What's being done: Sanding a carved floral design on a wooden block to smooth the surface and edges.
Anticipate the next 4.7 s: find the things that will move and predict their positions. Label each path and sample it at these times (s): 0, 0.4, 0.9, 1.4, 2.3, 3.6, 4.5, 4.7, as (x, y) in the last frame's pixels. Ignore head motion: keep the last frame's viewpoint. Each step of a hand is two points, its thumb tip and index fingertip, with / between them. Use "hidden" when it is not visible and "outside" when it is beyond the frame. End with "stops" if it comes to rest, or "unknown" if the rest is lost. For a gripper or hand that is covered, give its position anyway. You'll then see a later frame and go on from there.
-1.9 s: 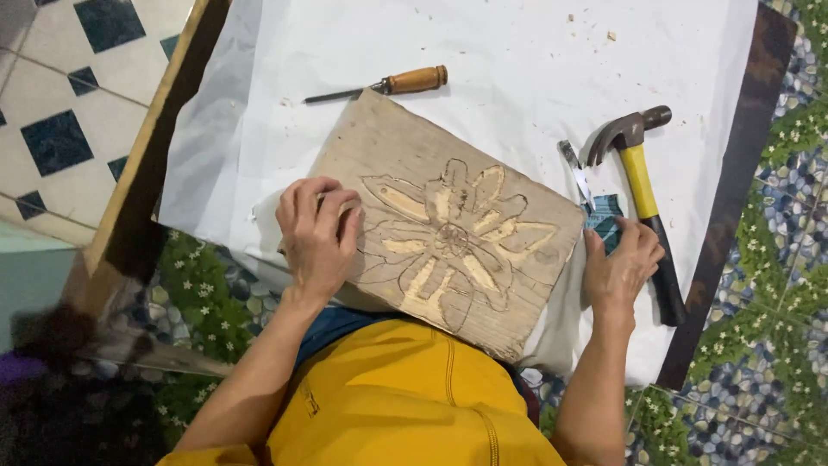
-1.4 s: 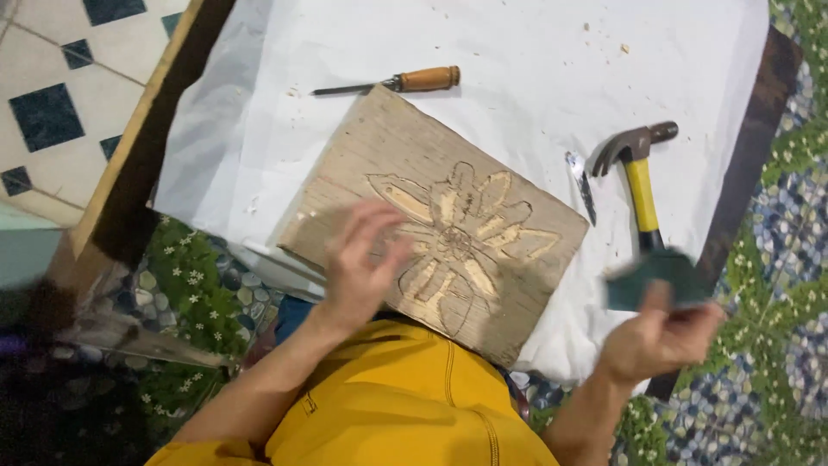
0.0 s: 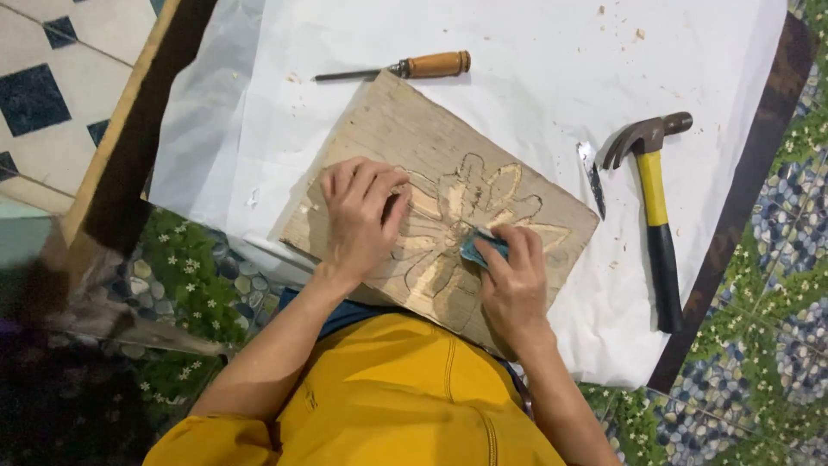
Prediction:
carved wooden block: (440, 214) (439, 214) (439, 214) (440, 213) (439, 213) (455, 225) (444, 215) (446, 211)
blue folded sandpaper: (484, 247) (483, 260) (477, 240) (477, 231) (505, 243) (515, 255) (498, 244) (465, 243)
left hand: (413, 190)/(408, 179) (414, 193)/(409, 182) (415, 192)/(410, 183) (415, 193)/(410, 184) (449, 225)/(443, 222) (459, 238)/(458, 237) (409, 189)/(420, 180) (416, 187)/(418, 177)
right hand: (477, 251)/(472, 241) (481, 263)/(467, 258) (468, 241)/(461, 233) (457, 232)/(462, 224) (500, 243)/(490, 237) (505, 258)/(505, 246) (490, 244)/(486, 237) (452, 246)/(451, 236)

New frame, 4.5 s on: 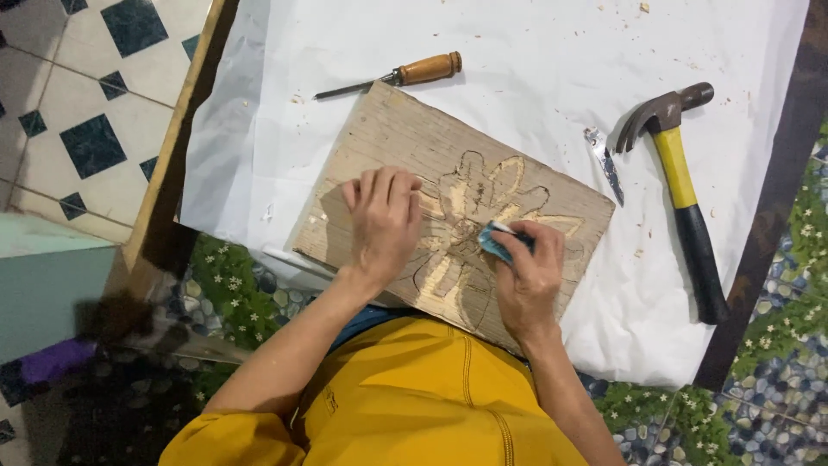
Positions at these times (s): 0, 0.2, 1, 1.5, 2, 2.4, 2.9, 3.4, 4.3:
carved wooden block: (449, 216) (448, 212) (441, 208) stops
blue folded sandpaper: (502, 242) (470, 244) (460, 252) (500, 240) (492, 252) (465, 269) (475, 276) (487, 235) (498, 229)
right hand: (495, 242)/(490, 236) (457, 246)/(456, 237) (445, 260)/(448, 249) (487, 240)/(484, 241) (483, 251)/(477, 248) (470, 263)/(459, 263) (480, 278)/(471, 277) (486, 239)/(476, 231) (490, 232)/(483, 226)

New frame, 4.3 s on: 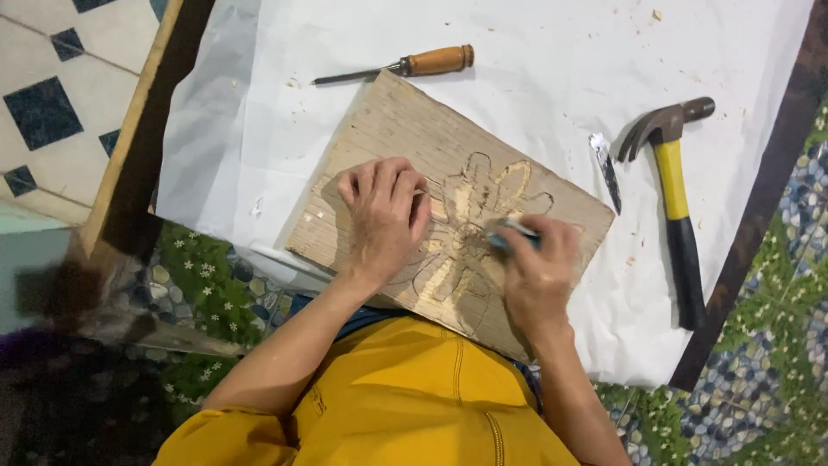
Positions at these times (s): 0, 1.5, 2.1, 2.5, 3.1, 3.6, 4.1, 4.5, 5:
carved wooden block: (449, 214) (492, 226) (485, 206) (496, 202) (542, 155) (499, 161) (491, 180) (483, 192) (495, 187)
blue folded sandpaper: (511, 236) (674, 335) (656, 310) (697, 330) (709, 290) (665, 281) (671, 277) (670, 275) (690, 293)
wooden-handled chisel: (397, 69) (397, 69) (397, 69) (397, 69) (397, 69) (397, 69) (397, 69) (397, 69) (431, 19)
left hand: (427, 192)/(424, 183) (388, 239)/(381, 220) (388, 194)/(356, 174) (386, 206)/(371, 184) (410, 171)/(381, 145) (372, 147)/(353, 142) (381, 158)/(343, 141) (389, 172)/(349, 136) (372, 45)/(389, 26)
right hand: (503, 238)/(496, 231) (654, 325)/(659, 315) (633, 306)/(648, 276) (668, 321)/(703, 291) (693, 276)/(737, 259) (647, 280)/(675, 248) (660, 277)/(676, 242) (653, 278)/(667, 246) (667, 289)/(685, 265)

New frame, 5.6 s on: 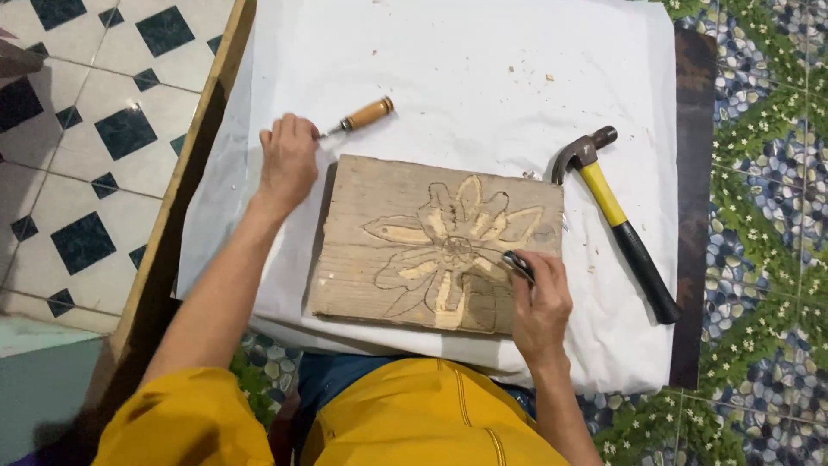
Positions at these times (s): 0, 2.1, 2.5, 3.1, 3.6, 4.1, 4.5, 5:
blue folded sandpaper: (519, 267) (462, 333) (461, 319) stops
right hand: (514, 268)/(514, 250) (452, 333)/(460, 300) (458, 257)/(451, 253) (468, 218)/(467, 198) (471, 249)/(471, 230) (427, 264)/(426, 265) (435, 197)/(425, 186) (462, 220)/(459, 206)

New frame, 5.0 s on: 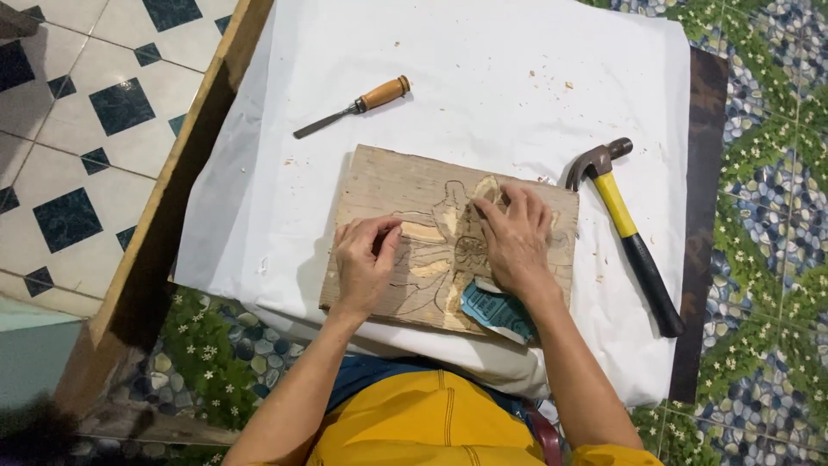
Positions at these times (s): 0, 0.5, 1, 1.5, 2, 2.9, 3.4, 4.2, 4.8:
blue folded sandpaper: (495, 311) (485, 295) (494, 282) (484, 249) (491, 242) (489, 250) (477, 258) (483, 260) (500, 252)
right hand: (480, 218)/(476, 204) (470, 286)/(477, 255) (479, 303)/(497, 266) (495, 258)/(474, 251) (480, 252)/(483, 241) (504, 262)/(480, 249) (485, 266)/(471, 264) (486, 270)/(475, 260) (505, 270)/(492, 255)

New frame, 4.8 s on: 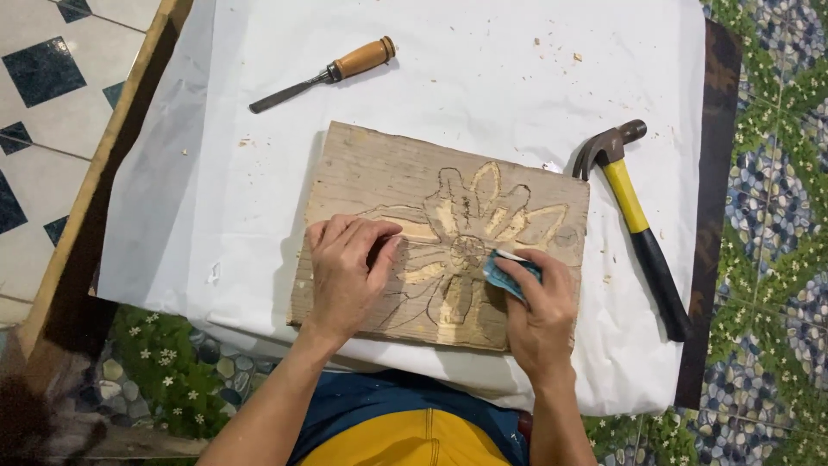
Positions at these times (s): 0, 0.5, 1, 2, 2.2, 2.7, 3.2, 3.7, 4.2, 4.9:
blue folded sandpaper: (511, 272) (500, 266) (488, 283) (476, 267) (485, 244) (488, 275) (497, 253) (482, 282) (482, 272) (479, 256)
right hand: (507, 280)/(493, 264) (497, 274)/(485, 263) (481, 288)/(468, 279) (460, 271)/(456, 262) (470, 247)/(469, 238) (480, 276)/(470, 273) (490, 253)/(483, 247) (475, 284)/(464, 279) (467, 271)/(463, 268) (469, 259)/(463, 252)

